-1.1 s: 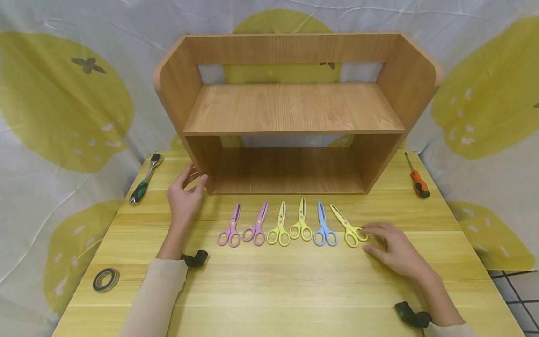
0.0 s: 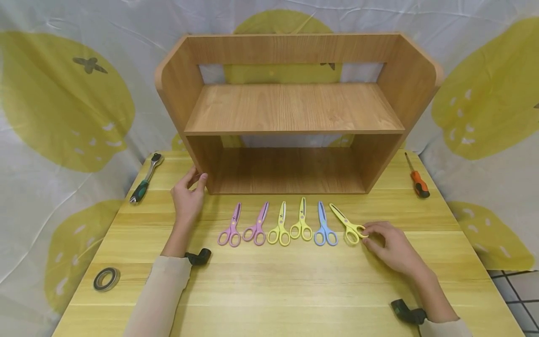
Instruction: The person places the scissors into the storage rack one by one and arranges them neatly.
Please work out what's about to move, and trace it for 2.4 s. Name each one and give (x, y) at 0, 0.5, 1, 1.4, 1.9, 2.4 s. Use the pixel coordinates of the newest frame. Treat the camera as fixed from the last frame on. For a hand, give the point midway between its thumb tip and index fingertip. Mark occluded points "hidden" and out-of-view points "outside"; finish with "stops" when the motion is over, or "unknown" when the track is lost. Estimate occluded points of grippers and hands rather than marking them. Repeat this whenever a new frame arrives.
yellow craft scissors: (349, 227) (352, 214) (344, 187) (323, 155) (280, 118) (240, 109)
right hand: (357, 239) (361, 228) (357, 205) (334, 174) (283, 134) (237, 120)

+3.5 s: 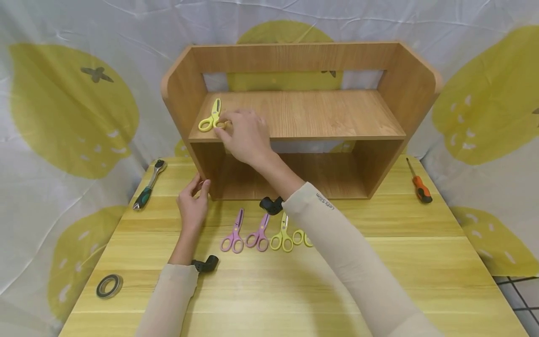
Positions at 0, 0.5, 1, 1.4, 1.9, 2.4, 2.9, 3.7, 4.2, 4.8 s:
right hand: (210, 125) (248, 138) (292, 173) (316, 209) (330, 234) (330, 242) (327, 244) (330, 241) (330, 239) (334, 239)

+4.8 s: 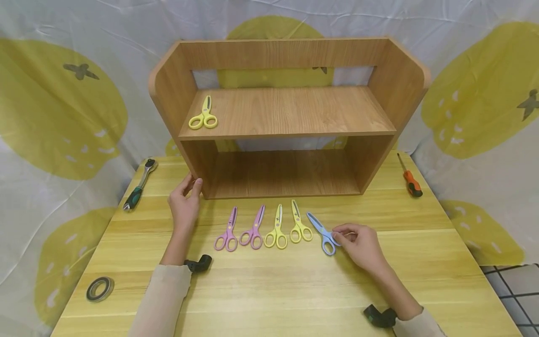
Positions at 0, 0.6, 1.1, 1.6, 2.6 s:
blue craft scissors: (325, 235) (327, 217) (324, 177) (287, 120) (232, 115)
right hand: (327, 235) (330, 222) (329, 186) (290, 124) (231, 116)

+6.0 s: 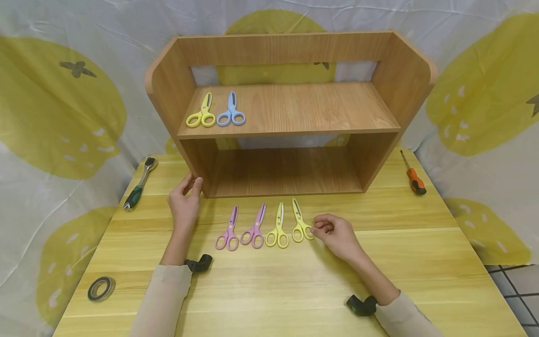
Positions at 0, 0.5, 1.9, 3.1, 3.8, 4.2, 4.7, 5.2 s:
yellow craft scissors: (301, 224) (300, 224) (301, 221) (297, 141) (272, 103) (264, 109) stops
right hand: (307, 227) (302, 231) (303, 226) (302, 149) (271, 103) (263, 107) (261, 114) (261, 116)

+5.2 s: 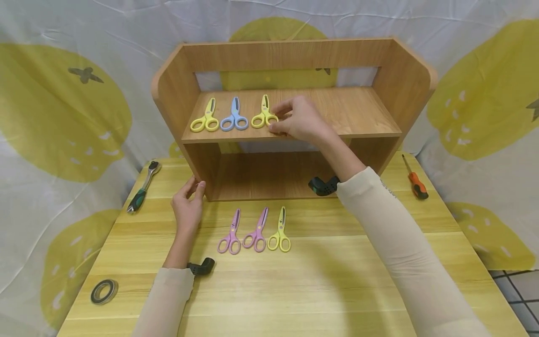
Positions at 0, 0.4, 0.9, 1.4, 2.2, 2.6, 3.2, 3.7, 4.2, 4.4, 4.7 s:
right hand: (264, 120) (273, 122) (300, 172) (295, 215) (282, 239) (280, 241) (276, 246) (280, 244) (282, 239) stops

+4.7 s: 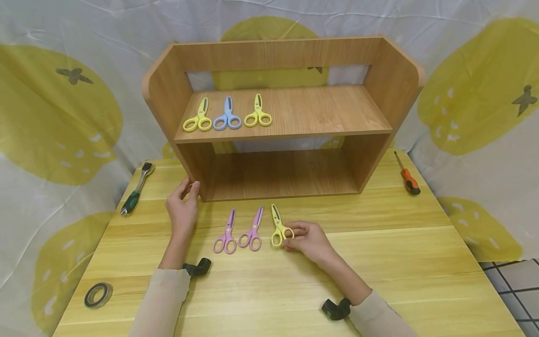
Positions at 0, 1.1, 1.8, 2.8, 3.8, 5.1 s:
yellow craft scissors: (280, 228) (304, 164) (299, 106) (286, 112) stops
right hand: (278, 236) (305, 176) (296, 114) (283, 117) (308, 146) (263, 235)

